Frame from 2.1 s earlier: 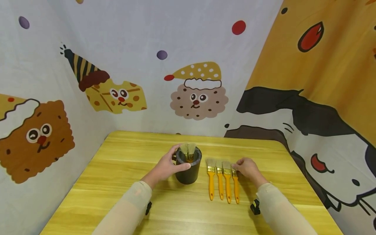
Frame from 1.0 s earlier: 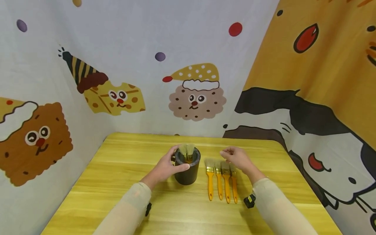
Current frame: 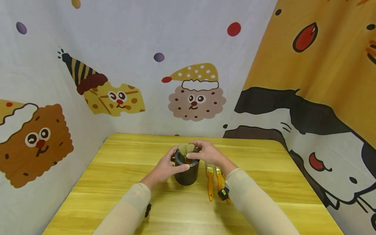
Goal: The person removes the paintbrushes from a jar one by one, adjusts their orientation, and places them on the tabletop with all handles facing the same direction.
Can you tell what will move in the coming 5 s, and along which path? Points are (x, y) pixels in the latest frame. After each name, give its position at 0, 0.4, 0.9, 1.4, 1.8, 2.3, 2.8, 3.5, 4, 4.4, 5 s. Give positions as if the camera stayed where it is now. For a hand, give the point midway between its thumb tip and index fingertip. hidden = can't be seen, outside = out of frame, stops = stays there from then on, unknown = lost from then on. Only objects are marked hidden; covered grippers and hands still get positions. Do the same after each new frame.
paintbrush with orange handle: (190, 153) (190, 153) (190, 154) (189, 154) (190, 155) (192, 155) (193, 154) (232, 137) (254, 152) (254, 164) (245, 178)
right hand: (188, 149) (188, 150) (189, 152) (190, 155) (191, 154) (194, 146) (197, 147) (240, 131) (261, 145) (258, 153) (248, 166)

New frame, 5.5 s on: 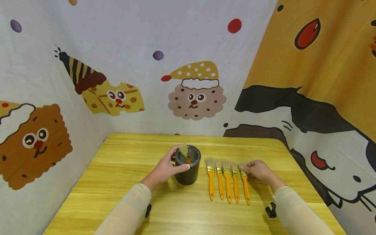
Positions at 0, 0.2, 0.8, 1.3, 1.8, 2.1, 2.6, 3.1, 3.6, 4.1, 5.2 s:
right hand: (247, 171) (245, 172) (245, 171) (244, 172) (244, 171) (245, 171) (247, 164) (221, 148) (193, 144) (182, 151) (187, 153)

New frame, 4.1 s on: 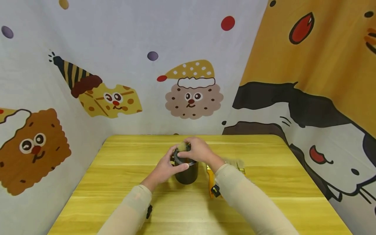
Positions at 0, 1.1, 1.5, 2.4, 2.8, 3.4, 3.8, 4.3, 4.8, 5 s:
paintbrush with orange handle: (183, 149) (188, 152) (189, 152) (227, 127) (257, 152) (268, 170) (260, 180) (252, 180) stops
right hand: (181, 151) (185, 153) (186, 152) (229, 114) (258, 138) (267, 155) (260, 165) (250, 168) stops

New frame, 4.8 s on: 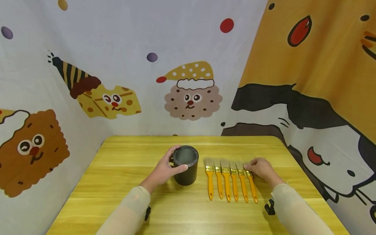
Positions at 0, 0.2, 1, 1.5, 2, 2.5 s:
right hand: (249, 168) (249, 167) (250, 165) (251, 164) (252, 163) (254, 161)

